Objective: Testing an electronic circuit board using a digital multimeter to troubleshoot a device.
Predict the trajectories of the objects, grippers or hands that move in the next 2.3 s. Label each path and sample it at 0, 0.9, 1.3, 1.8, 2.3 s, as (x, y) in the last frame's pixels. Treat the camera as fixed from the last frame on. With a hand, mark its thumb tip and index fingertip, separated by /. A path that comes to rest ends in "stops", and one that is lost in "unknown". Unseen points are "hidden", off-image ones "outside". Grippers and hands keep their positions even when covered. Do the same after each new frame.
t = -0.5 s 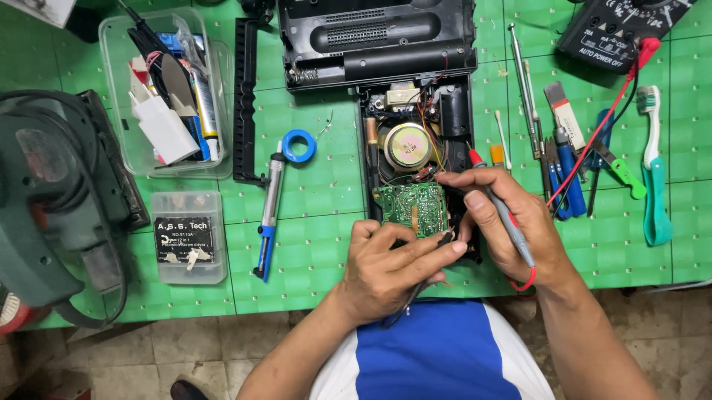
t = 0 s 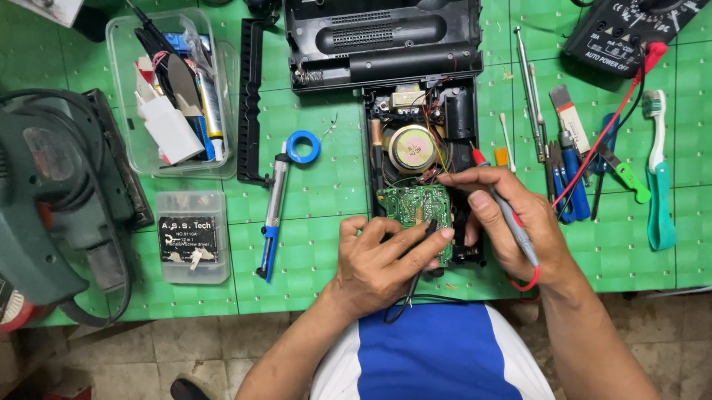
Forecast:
red and grey multimeter probe: (506, 211) (551, 214) (593, 211) (531, 181) (525, 177)
black multimeter probe: (418, 267) (413, 271) (409, 267) (404, 265) (408, 275)
left hand: (441, 258)/(449, 234) (434, 251)/(440, 226) (429, 247)/(435, 224) (425, 247)/(430, 226) (431, 264)/(443, 240)
right hand: (473, 194)/(454, 181) (521, 209)/(518, 189) (606, 236)/(569, 215) (536, 182)/(518, 173) (539, 186)/(511, 171)

